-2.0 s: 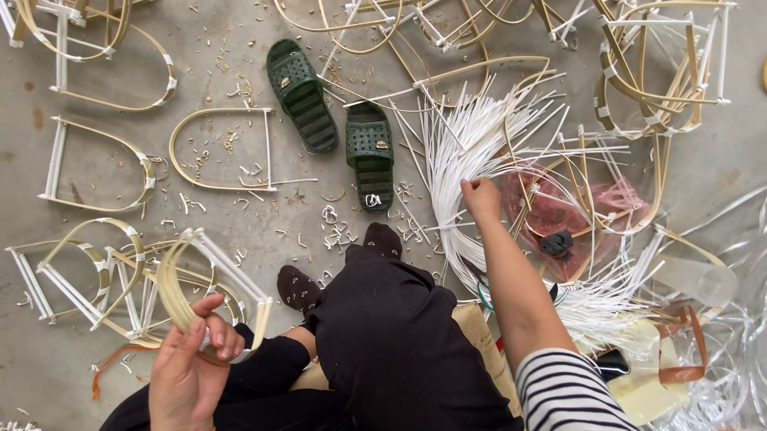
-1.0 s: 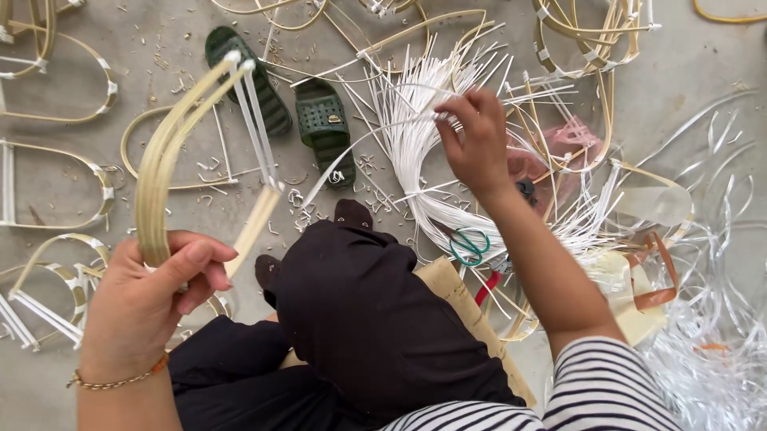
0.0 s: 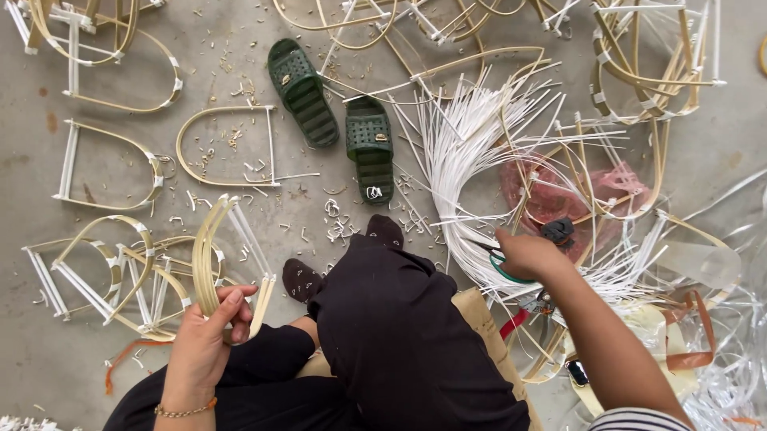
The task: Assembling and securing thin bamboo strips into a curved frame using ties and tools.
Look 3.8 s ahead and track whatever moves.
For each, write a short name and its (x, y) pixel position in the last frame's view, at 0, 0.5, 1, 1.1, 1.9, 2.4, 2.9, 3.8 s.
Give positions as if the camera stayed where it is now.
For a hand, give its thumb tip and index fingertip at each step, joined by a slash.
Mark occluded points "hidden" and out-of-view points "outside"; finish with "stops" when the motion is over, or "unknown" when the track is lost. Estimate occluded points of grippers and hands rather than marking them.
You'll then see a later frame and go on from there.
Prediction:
U-shaped bamboo frame with white crossbars: (223, 257) (234, 241) (327, 136) (287, 145) (237, 300) (198, 317) (186, 299) (181, 303)
white binding strip: hidden hidden (320, 127) (372, 232) (274, 329) (248, 271) (290, 289) (281, 289)
green-handled scissors: (500, 259) (456, 205) (432, 202) (426, 203) (360, 336) (395, 317) (360, 378) (351, 382)
left hand: (235, 293)/(251, 290) (265, 290)/(275, 279) (363, 239)/(372, 226) (328, 260)/(346, 249) (236, 332)/(289, 340) (252, 332)/(266, 319) (246, 301)/(261, 285) (246, 305)/(260, 287)
right hand: (505, 261)/(499, 231) (455, 214)/(458, 198) (408, 197)/(425, 185) (407, 187)/(428, 172) (390, 286)/(376, 266) (396, 268)/(384, 220) (355, 339)/(353, 304) (344, 336)/(347, 305)

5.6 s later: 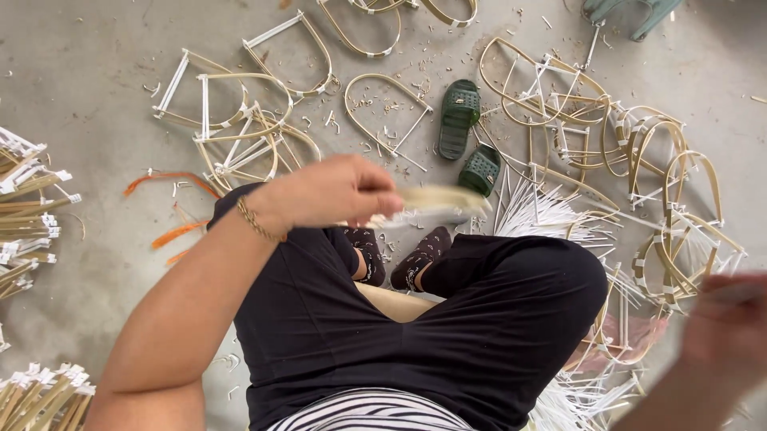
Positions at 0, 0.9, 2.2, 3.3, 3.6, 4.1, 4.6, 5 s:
U-shaped bamboo frame with white crossbars: (425, 204) (395, 278) (413, 267) (416, 267) (420, 260) stops
white binding strip: (599, 215) (405, 205) (446, 196) (423, 242) (472, 175) (486, 254) (461, 306) (471, 320)
left hand: (400, 205)/(391, 217) (391, 286)/(366, 294) (393, 232)/(408, 248) (397, 270)/(401, 251) (399, 252)/(398, 242) (400, 269)/(392, 254) (398, 268)/(404, 245) (401, 267)/(405, 242)
right hand: outside/(760, 297) (410, 260)/(402, 265) (526, 206)/(526, 203) (445, 254)/(442, 271) (499, 214)/(485, 214) (439, 313)/(433, 311) (398, 309)/(388, 305) (397, 305)/(389, 301)

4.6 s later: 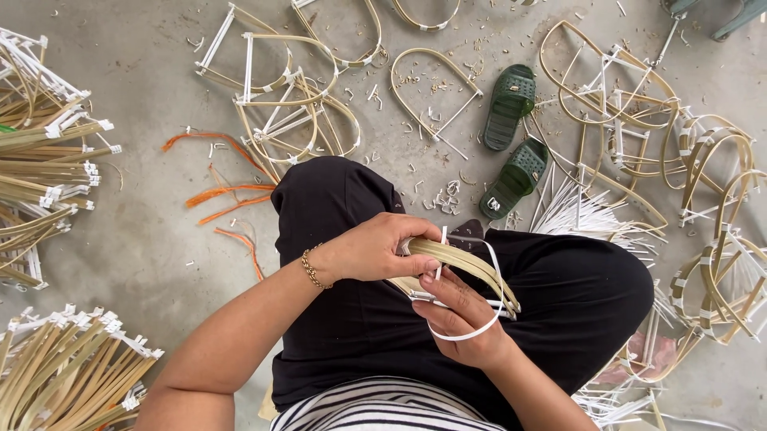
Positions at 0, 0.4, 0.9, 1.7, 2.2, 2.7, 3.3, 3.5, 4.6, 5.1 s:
U-shaped bamboo frame with white crossbars: (455, 263) (455, 264) (451, 279) (447, 263) (452, 271) (456, 293) (454, 290) (451, 278) (456, 289) (450, 277)
white binding strip: (494, 314) (503, 330) (511, 233) (412, 300) (416, 381) (405, 246) (433, 231) (427, 311) (451, 260) (420, 301)
left hand: (432, 267)/(440, 243) (436, 266)/(441, 240) (438, 267)/(455, 244) (439, 267)/(444, 253) (436, 273)/(446, 248) (434, 312)/(435, 275) (427, 296)/(438, 275) (433, 285)/(440, 265) (427, 301)/(441, 274) (434, 287)/(439, 266)
right hand: (425, 307)/(417, 303) (425, 303)/(419, 299) (476, 246)/(475, 243) (451, 281)/(445, 280) (432, 323)/(438, 309) (453, 226)/(454, 246) (544, 191)/(546, 206) (445, 311)/(432, 306) (468, 217)/(464, 214) (440, 307)/(430, 302)

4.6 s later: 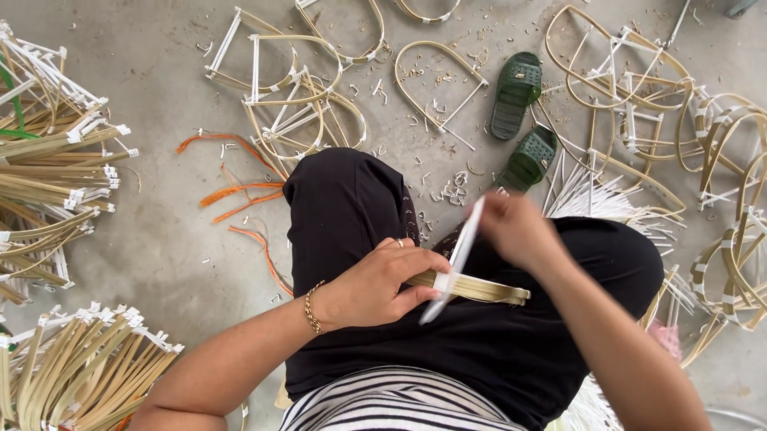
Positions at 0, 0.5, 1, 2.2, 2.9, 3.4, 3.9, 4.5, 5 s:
U-shaped bamboo frame with white crossbars: (461, 286) (455, 275) (459, 274) (490, 187) (491, 197) (483, 198) (480, 198) (481, 195) (445, 185)
white binding strip: (458, 257) (425, 299) (432, 261) (453, 210) (565, 247) (559, 242) (538, 263) (533, 259) (540, 261)
left hand: (433, 299)/(446, 272) (439, 285)/(445, 264) (434, 287)/(448, 256) (418, 199)/(441, 207) (424, 212)/(439, 223) (423, 213)/(437, 224) (422, 214)/(436, 225) (422, 216)/(437, 225) (436, 221)/(450, 231)
right hand: (475, 214)/(471, 211) (446, 305)/(435, 300) (454, 242)/(449, 245) unknown

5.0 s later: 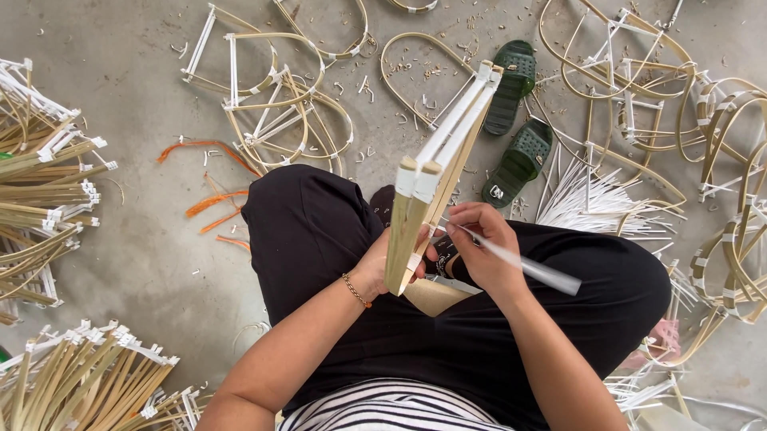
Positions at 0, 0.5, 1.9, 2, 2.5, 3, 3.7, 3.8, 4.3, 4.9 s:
U-shaped bamboo frame with white crossbars: (434, 186) (396, 180) (446, 208) (453, 208) (448, 237) (430, 192) (466, 195) (466, 194) (426, 175) (377, 150)
white binding strip: (533, 269) (490, 265) (479, 186) (417, 204) (454, 185) (497, 163) (533, 218) (539, 211) (467, 326) (445, 326)
left hand: (425, 225)/(441, 234) (418, 216)/(431, 237) (416, 223)/(430, 239) (415, 220)/(432, 240) (424, 237)/(436, 242) (418, 217)/(430, 221) (420, 209)/(434, 212) stops
right hand: (452, 226)/(456, 221) (446, 224)/(451, 219) (444, 219)/(444, 208) (442, 225)/(438, 209) (436, 234)/(431, 232) (451, 235)/(457, 228) (411, 243)/(424, 226) (411, 239)/(421, 228) (489, 350)/(492, 355) (432, 309)/(431, 301)

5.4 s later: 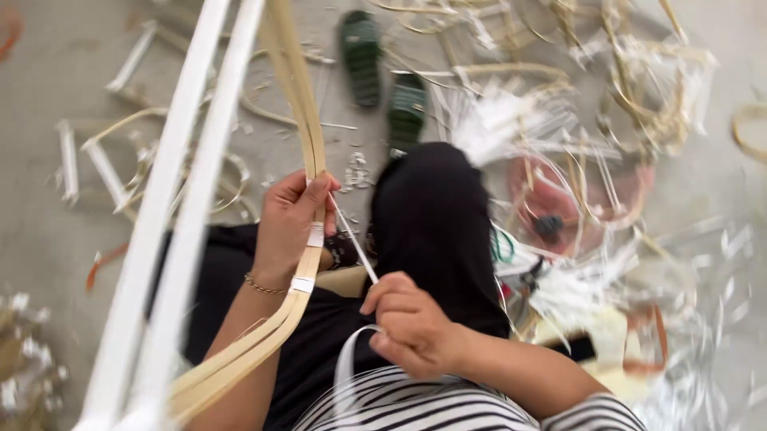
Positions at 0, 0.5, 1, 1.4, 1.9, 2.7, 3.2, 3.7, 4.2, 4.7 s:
U-shaped bamboo frame with white crossbars: (246, 227) (326, 135) (394, 164) (337, 143) (363, 53) (373, 226) (383, 229) (359, 249) (350, 286) (352, 287)
white binding strip: (366, 269) (388, 168) (407, 166) (423, 171) (379, 115) stops
green-handled scissors: (501, 245) (479, 233) (492, 252) (481, 235) (487, 214) hidden hidden hidden hidden hidden
left hand: (322, 177)/(335, 187) (395, 108)/(412, 114) (426, 135)/(436, 126) (447, 154)/(459, 149) (365, 127)/(363, 99) (281, 194)/(264, 175) (285, 192)/(278, 177) (292, 204)/(289, 171) (413, 303)/(415, 291) (430, 333)/(420, 316)
right hand: (383, 332)/(398, 337) (474, 245)/(487, 222) (466, 253)/(473, 228) (451, 237)/(457, 210) (486, 208)/(499, 183) (436, 210)/(420, 187) (437, 234)/(426, 205) (497, 218)/(472, 198) (440, 268)/(466, 283) (448, 323)/(475, 346)

